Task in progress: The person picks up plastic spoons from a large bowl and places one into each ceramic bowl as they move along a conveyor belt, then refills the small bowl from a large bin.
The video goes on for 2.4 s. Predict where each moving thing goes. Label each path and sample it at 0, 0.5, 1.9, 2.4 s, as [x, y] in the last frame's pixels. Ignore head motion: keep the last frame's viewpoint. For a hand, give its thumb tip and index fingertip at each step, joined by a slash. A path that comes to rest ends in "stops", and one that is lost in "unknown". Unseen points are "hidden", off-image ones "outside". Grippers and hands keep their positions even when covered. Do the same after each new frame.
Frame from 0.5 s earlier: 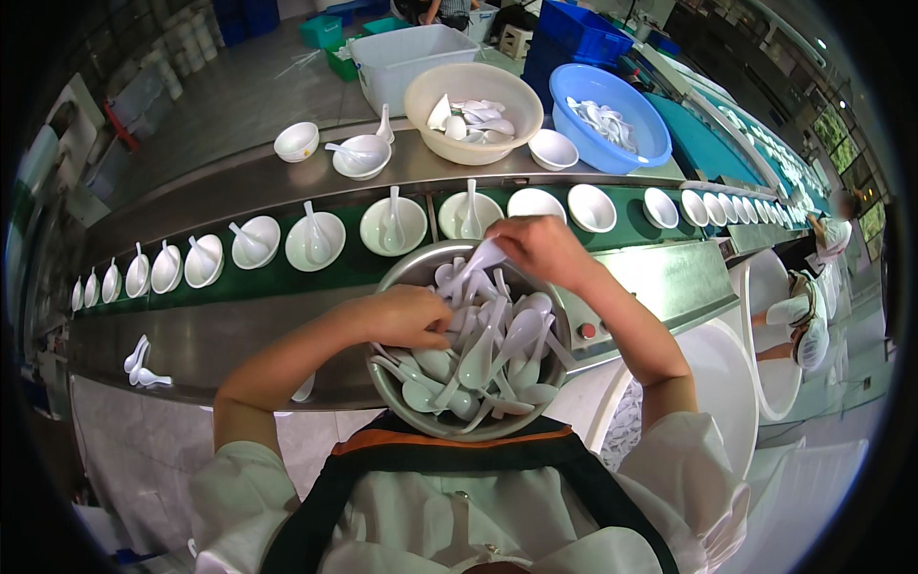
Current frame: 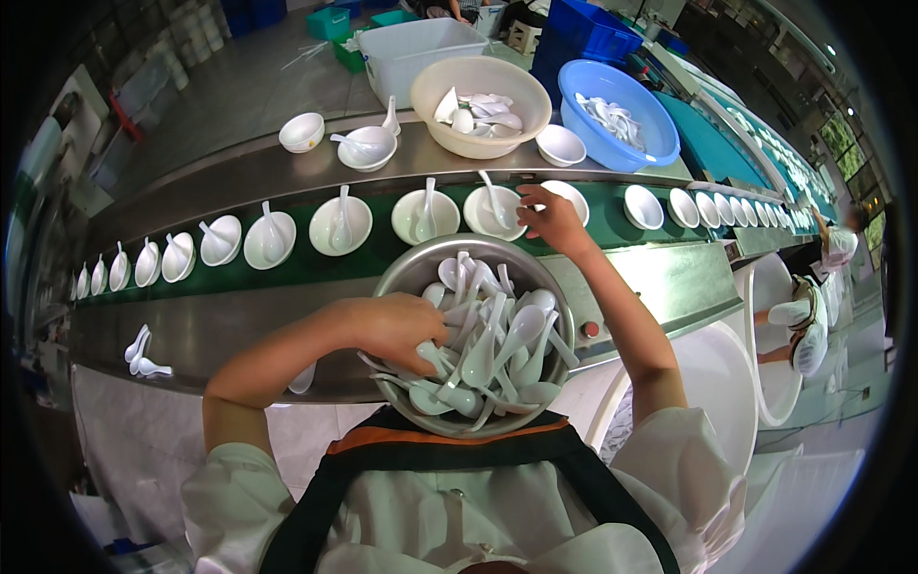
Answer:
white plastic spoon: hidden [449, 200] [420, 208] [420, 208]
white plastic spoon: [433, 357] [470, 232] [492, 191] [488, 199]
white plastic spoon: hidden hidden [521, 255] [574, 199]
left hand: [429, 369]/[432, 345] [434, 225]/[450, 227] [497, 190]/[488, 202] [506, 229]/[500, 230]
right hand: [522, 214]/[519, 198] [477, 297]/[483, 290] [534, 229]/[533, 224] [571, 207]/[570, 205]

